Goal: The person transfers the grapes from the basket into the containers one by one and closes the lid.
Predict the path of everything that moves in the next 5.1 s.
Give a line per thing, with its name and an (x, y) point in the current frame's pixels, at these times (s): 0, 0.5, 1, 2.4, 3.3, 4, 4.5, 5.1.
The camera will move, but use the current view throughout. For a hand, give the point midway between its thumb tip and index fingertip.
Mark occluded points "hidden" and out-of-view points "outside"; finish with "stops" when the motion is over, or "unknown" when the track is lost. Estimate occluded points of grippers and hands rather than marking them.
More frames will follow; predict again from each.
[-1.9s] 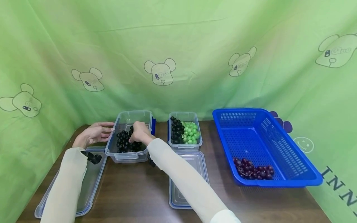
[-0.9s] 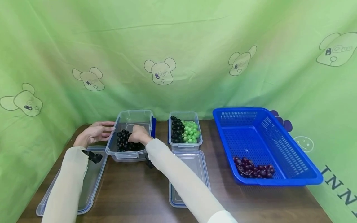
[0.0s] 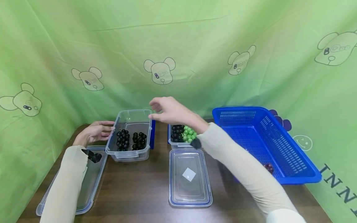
bunch of red grapes: (268, 168) (268, 168) (268, 168) (244, 165) (243, 164) (252, 154) (250, 138) (224, 119)
right hand: (159, 112) (209, 122) (239, 147) (249, 168) (251, 163) (257, 151) (258, 133) (229, 116)

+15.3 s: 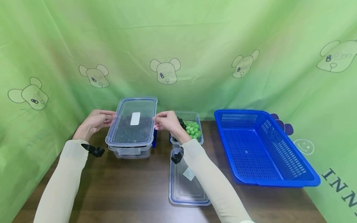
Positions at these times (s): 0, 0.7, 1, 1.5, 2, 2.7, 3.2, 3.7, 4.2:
large clear lid with blue seal: (134, 120) (129, 102) (124, 99) (132, 122) (133, 125) stops
left hand: (127, 116) (117, 103) (115, 105) (119, 118) (126, 122) (127, 124) stops
right hand: (162, 119) (160, 104) (160, 104) (162, 116) (160, 121) (159, 121) (160, 124) stops

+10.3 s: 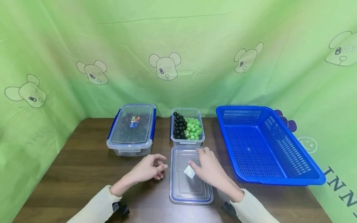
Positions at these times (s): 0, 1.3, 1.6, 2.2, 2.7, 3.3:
small clear lid with blue seal: (190, 173) (189, 175) (186, 169) (187, 133) (185, 118) (186, 120)
left hand: (177, 164) (179, 173) (175, 165) (175, 132) (177, 119) (179, 118)
right hand: (203, 155) (216, 170) (214, 164) (215, 128) (211, 115) (211, 118)

